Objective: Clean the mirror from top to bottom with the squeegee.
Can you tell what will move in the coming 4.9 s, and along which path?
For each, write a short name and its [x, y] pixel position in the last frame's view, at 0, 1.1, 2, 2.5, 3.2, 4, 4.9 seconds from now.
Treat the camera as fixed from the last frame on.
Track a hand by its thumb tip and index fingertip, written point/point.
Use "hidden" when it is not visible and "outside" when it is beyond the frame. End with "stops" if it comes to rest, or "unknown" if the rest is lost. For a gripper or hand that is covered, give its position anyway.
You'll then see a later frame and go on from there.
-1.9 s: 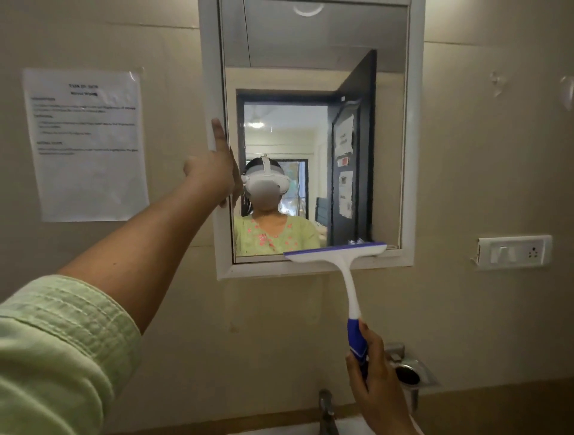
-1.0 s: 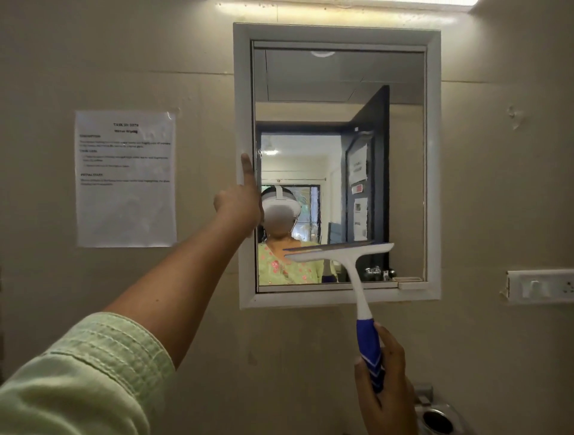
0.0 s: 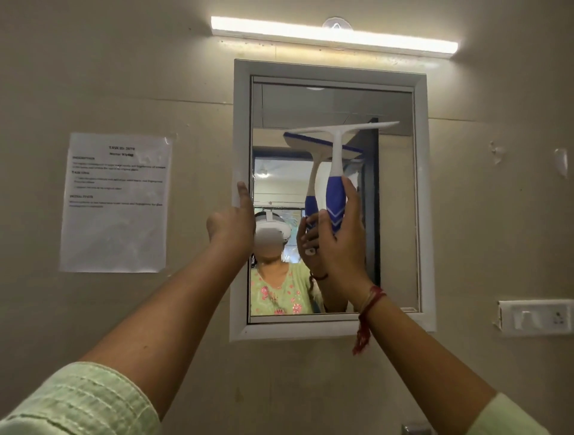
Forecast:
white and blue squeegee: [336, 169] [310, 117] [309, 161] [309, 196] [309, 256] [310, 320] [312, 355]
left hand: [239, 241]/[237, 178] [238, 242]/[236, 179] [241, 254]/[239, 182] [240, 258]/[234, 190] [234, 257]/[236, 191] [231, 260]/[236, 193] unknown
right hand: [320, 210]/[341, 178] [303, 148]/[323, 113] [298, 204]/[320, 165] [290, 241]/[323, 205] [293, 308]/[317, 271] [294, 378]/[317, 337] unknown

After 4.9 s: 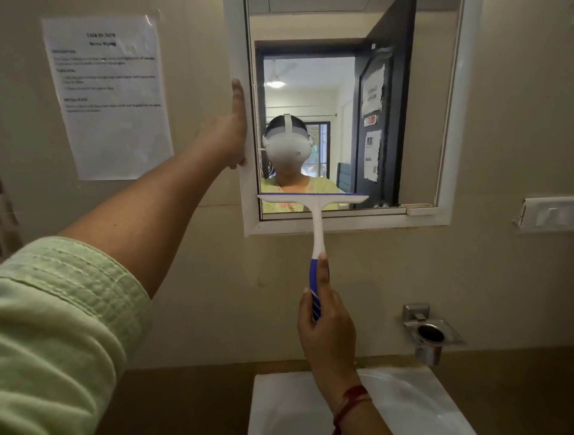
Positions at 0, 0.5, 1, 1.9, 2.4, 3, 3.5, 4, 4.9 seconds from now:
white and blue squeegee: [320, 241] [321, 258] [332, 236] outside outside outside [387, 5] [384, 98] [376, 220]

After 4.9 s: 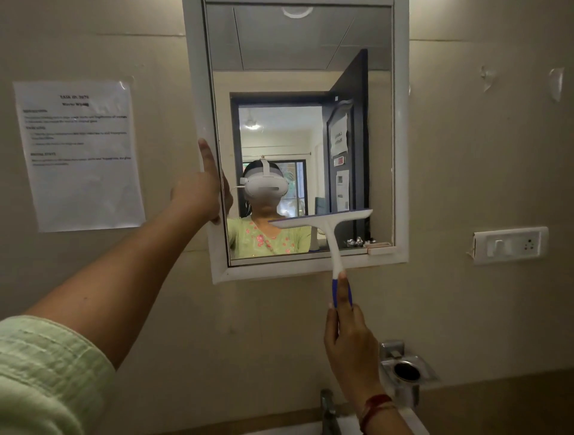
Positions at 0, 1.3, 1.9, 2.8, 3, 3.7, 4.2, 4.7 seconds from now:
white and blue squeegee: [337, 264] [380, 168] [359, 49] [362, 44] [363, 61] [366, 140] [370, 186] [373, 243]
left hand: [221, 212]/[199, 138] [216, 215]/[200, 140] [217, 194]/[199, 136] [218, 218]/[199, 138] [220, 217]/[200, 137] [219, 217]/[201, 138] [217, 220]/[202, 140] [218, 221]/[201, 139]
right hand: [326, 310]/[343, 273] [372, 206]/[396, 166] [353, 82]/[374, 41] [355, 80]/[377, 39] [356, 96]/[378, 56] [355, 178]/[377, 144] [360, 223]/[380, 191] [365, 283]/[383, 252]

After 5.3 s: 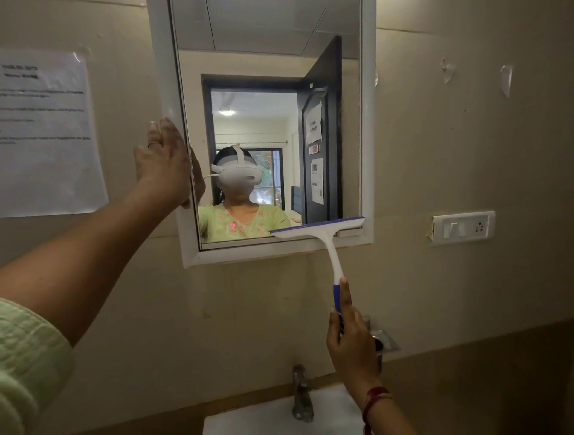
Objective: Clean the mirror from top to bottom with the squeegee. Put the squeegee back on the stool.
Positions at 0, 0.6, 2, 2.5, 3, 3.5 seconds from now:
white and blue squeegee: [337, 272] [340, 280] outside outside outside outside
left hand: [188, 204]/[167, 119] [187, 205]/[167, 127] outside outside outside outside
right hand: [328, 313]/[345, 278] [331, 328]/[349, 283] outside outside outside outside

